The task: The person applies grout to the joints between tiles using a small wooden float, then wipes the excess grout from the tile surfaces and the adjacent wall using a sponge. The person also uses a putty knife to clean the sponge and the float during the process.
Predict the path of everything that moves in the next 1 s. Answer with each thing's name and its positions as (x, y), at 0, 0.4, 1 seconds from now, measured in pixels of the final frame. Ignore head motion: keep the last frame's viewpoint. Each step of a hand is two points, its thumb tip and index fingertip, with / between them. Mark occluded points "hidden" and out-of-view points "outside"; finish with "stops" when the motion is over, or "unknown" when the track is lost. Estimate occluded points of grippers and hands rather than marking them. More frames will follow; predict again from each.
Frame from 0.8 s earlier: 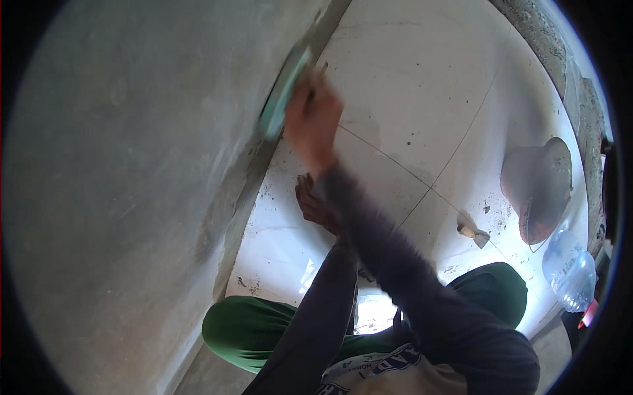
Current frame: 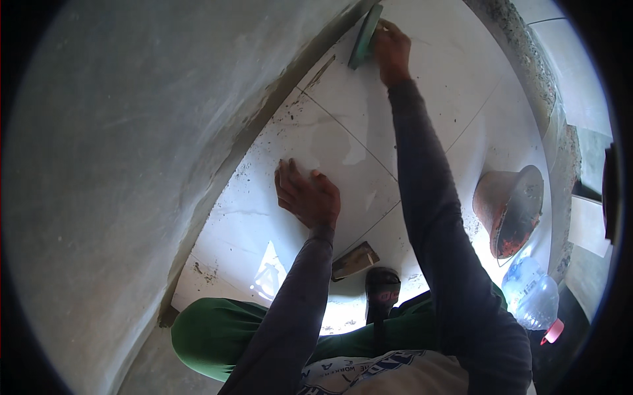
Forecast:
green rectangular sponge: (365, 37) (355, 62) (290, 143)
right hand: (375, 35)/(368, 29) (358, 67)/(350, 57) (312, 117)/(300, 101)

